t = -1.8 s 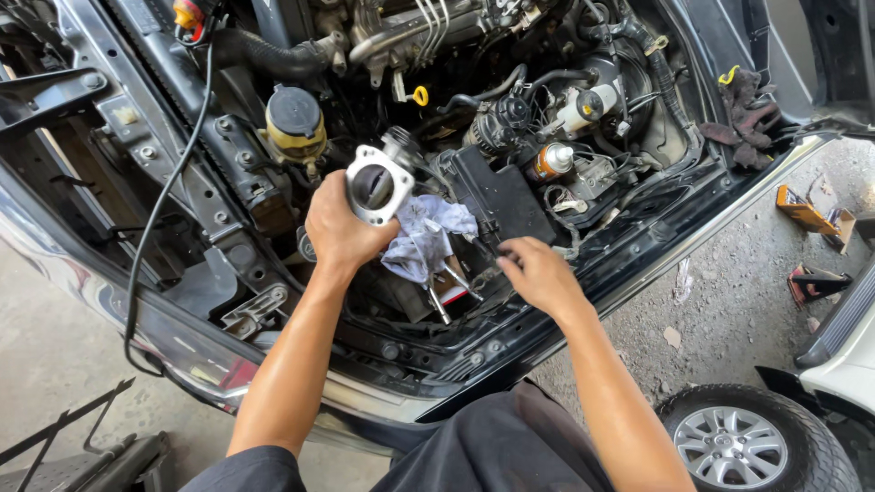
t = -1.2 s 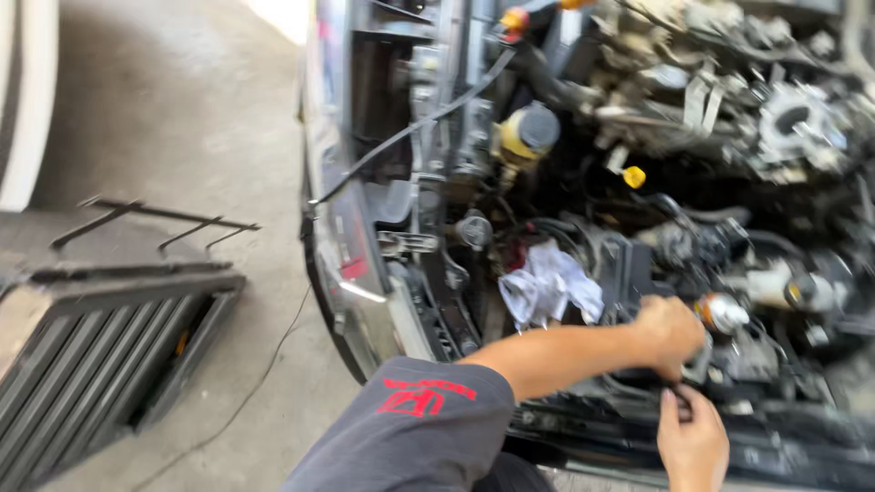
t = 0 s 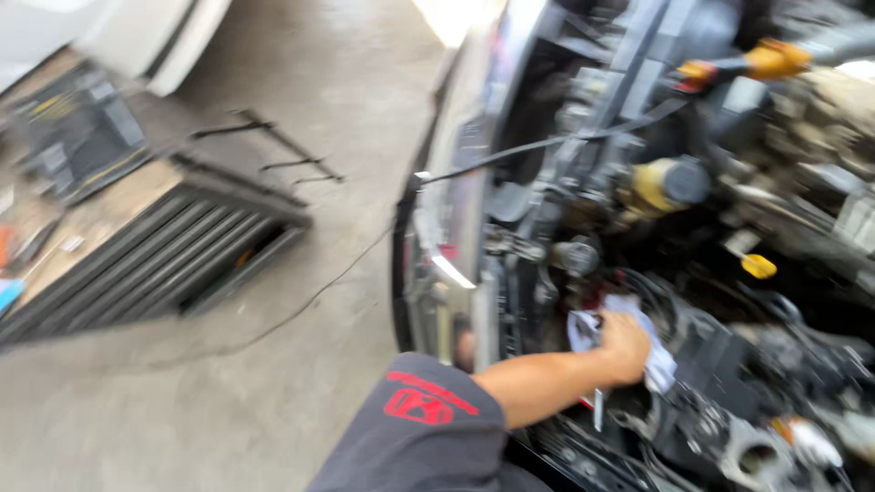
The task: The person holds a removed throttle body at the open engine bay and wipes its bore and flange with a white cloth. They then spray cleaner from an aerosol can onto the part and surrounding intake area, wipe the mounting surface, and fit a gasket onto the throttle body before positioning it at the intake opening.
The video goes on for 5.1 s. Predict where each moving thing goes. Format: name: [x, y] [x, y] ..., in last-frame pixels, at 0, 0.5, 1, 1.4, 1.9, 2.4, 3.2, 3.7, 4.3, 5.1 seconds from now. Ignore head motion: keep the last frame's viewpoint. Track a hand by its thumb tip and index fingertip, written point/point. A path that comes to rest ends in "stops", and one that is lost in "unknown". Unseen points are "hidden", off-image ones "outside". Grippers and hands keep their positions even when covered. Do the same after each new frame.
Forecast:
white wiping cloth: [615, 335] [609, 328] [692, 398] [721, 413] [666, 360] [655, 370] [701, 390] [642, 357] [638, 359] [688, 369]
left hand: [635, 350]/[628, 327] [646, 349]/[641, 340] [700, 444]/[702, 372] [650, 398]/[712, 385] [629, 396]/[682, 370] [614, 395]/[650, 367] [675, 308]/[664, 312] [648, 330]/[656, 330] [625, 336]/[657, 330] [638, 313]/[675, 300]
right hand: [721, 455]/[732, 454] [706, 390]/[722, 379] [707, 394]/[678, 379] [770, 418]/[722, 385] [657, 358]/[653, 375] [651, 369]/[653, 360] [729, 440]/[749, 426] [641, 397]/[690, 391] [661, 386]/[649, 374] [656, 378]/[669, 365]

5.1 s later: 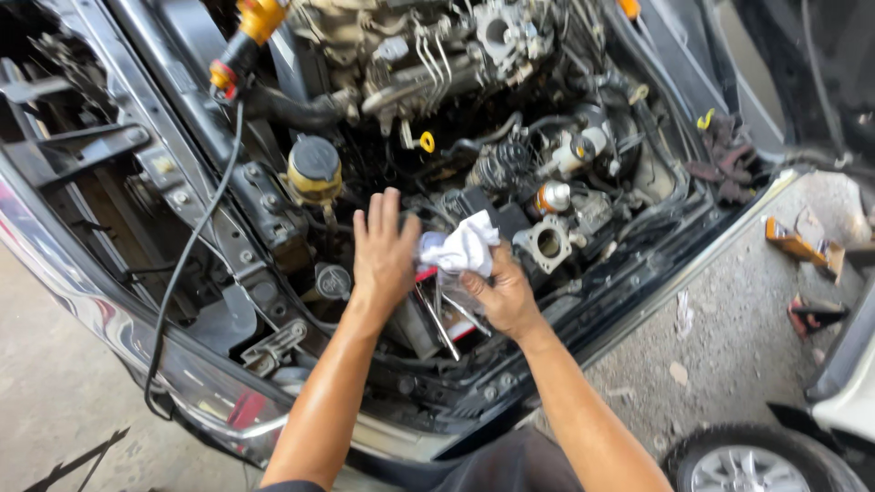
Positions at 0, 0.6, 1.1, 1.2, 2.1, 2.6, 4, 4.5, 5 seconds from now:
white wiping cloth: [468, 247] [429, 236] [440, 208] [441, 222] [466, 100] [480, 92] [459, 121] [427, 180] [402, 234]
left hand: [409, 252]/[413, 219] [416, 245]/[416, 227] [420, 239]/[415, 222] [406, 234]/[395, 225] [392, 248]/[379, 235] [394, 255]/[383, 240] [392, 250]/[381, 231] [393, 224]/[381, 199] [414, 237]/[415, 219]
right hand: [460, 280]/[457, 262] [419, 226]/[426, 222] [429, 200]/[419, 191] [450, 191]/[429, 190] [465, 60]/[478, 52] [478, 63]/[492, 42] [474, 110]/[477, 107] [462, 144]/[452, 158] [394, 224]/[405, 225]

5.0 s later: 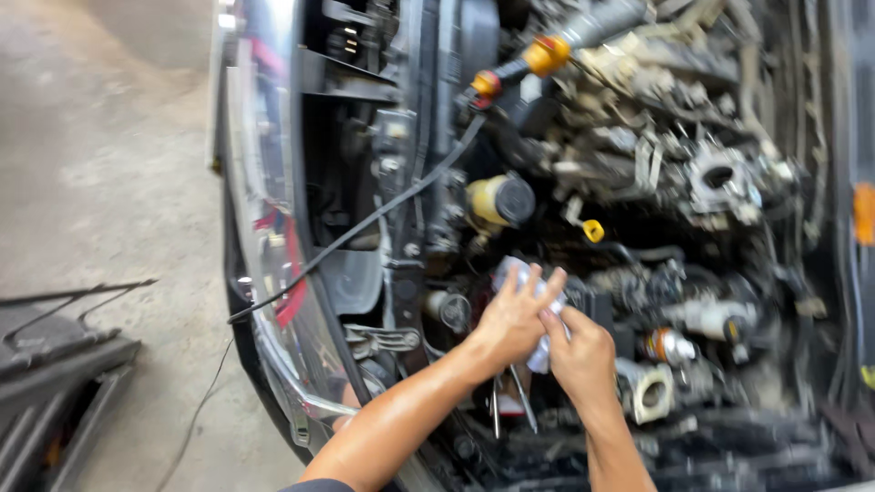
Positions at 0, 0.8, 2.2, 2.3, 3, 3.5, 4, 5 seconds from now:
white wiping cloth: [539, 317] [634, 404] [574, 403] [576, 403] [573, 335] [571, 331] [558, 352] [532, 342]
dark flat gasket: hidden hidden hidden hidden [585, 347] [576, 342] [567, 340] [563, 321]
left hand: [543, 325]/[552, 307] [409, 214]/[442, 169] [332, 266]/[311, 242] [347, 268]/[352, 233] [585, 336]/[581, 338] [581, 334]/[576, 334] [560, 313]/[562, 321] [556, 303]/[546, 326]
right hand: [548, 311]/[552, 316] [714, 425]/[683, 384] [641, 426]/[599, 389] [638, 415]/[598, 385] [608, 359]/[592, 352] [592, 354]/[587, 346] [587, 360]/[578, 351] [564, 343]/[557, 332]

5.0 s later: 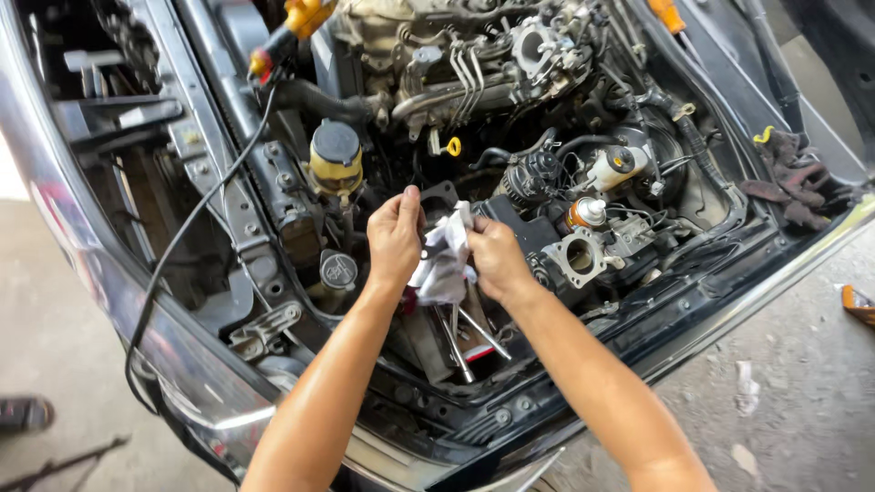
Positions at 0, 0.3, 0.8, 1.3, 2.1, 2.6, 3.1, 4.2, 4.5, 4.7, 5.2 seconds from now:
white wiping cloth: [444, 260] [447, 226] [492, 227] [480, 227] [458, 299] stops
dark flat gasket: [437, 212] [432, 219] [494, 185] [483, 171] [464, 155] [463, 161] [456, 162] [448, 178] [450, 179] [444, 170] [444, 178]
orange and black aerosol can: [585, 213] [585, 213] [585, 213] [585, 213] [583, 213] [599, 203] [576, 184] [464, 235] [468, 236] [465, 240] [451, 242]
left hand: [409, 192]/[421, 223] [410, 186]/[418, 218] [482, 151]/[481, 170] [468, 149]/[470, 163] [446, 141]/[457, 153] [450, 148]/[462, 152] [447, 142]/[458, 139] [441, 170]/[446, 153] [439, 162]/[446, 148] [437, 151]/[439, 137] [442, 151]/[444, 142]
right hand: [459, 235]/[447, 229] [460, 205]/[451, 205] [528, 186]/[510, 182] [487, 204]/[482, 202] [563, 205]/[599, 210] [597, 189]/[626, 199] [618, 153]/[693, 127] [448, 207]/[472, 178] [453, 206]/[478, 179] [446, 212]/[470, 184] [429, 216]/[449, 183]

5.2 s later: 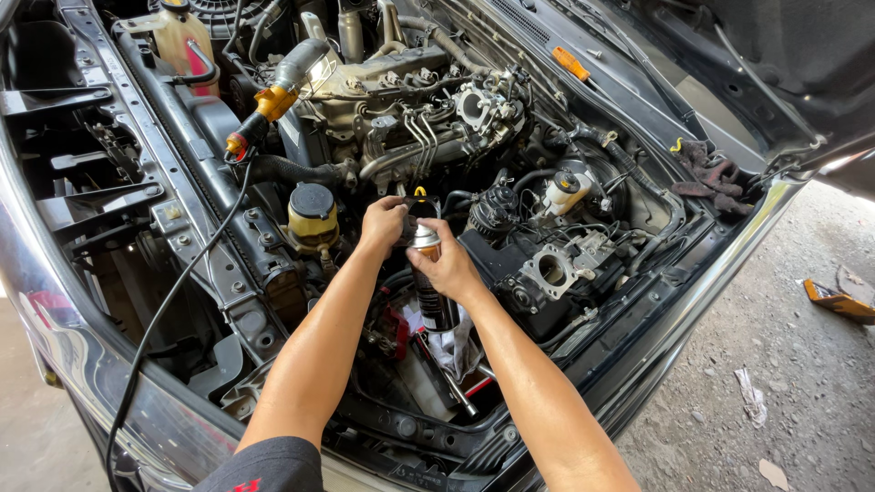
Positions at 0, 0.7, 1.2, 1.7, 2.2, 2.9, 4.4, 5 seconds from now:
orange and black aerosol can: [433, 277] [447, 273] [447, 271] [442, 273] [457, 270] [449, 264] [634, 215] [635, 220]
left hand: [411, 194]/[412, 188] [406, 202]/[402, 196] [408, 207]/[414, 198] [408, 210]/[411, 208] [411, 204]/[413, 204] [418, 218]/[423, 217] [392, 245]/[390, 240] [391, 218]/[388, 214]
right hand: [409, 253]/[422, 222] [423, 245]/[440, 217] [427, 239]/[444, 210] [418, 246]/[433, 214] [434, 236]/[453, 210] [424, 234]/[442, 203] [610, 215]/[646, 187] [447, 322]/[439, 320]

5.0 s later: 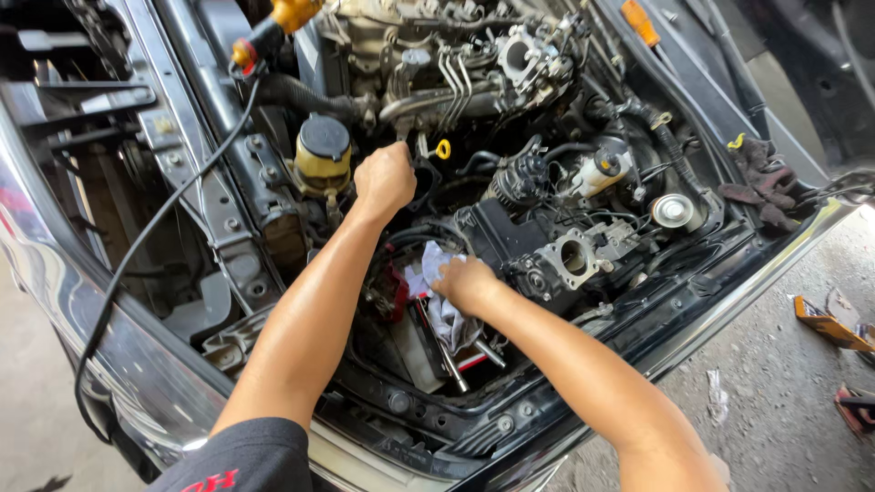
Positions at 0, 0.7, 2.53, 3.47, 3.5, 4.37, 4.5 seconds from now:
white wiping cloth: [448, 298] [455, 235] hidden hidden hidden [464, 179] [487, 185]
dark flat gasket: [425, 182] [456, 196] hidden hidden hidden hidden hidden
left hand: [408, 171]/[405, 166] [463, 193]/[460, 186] unknown
right hand: [449, 292]/[441, 288] [460, 202]/[458, 202] unknown

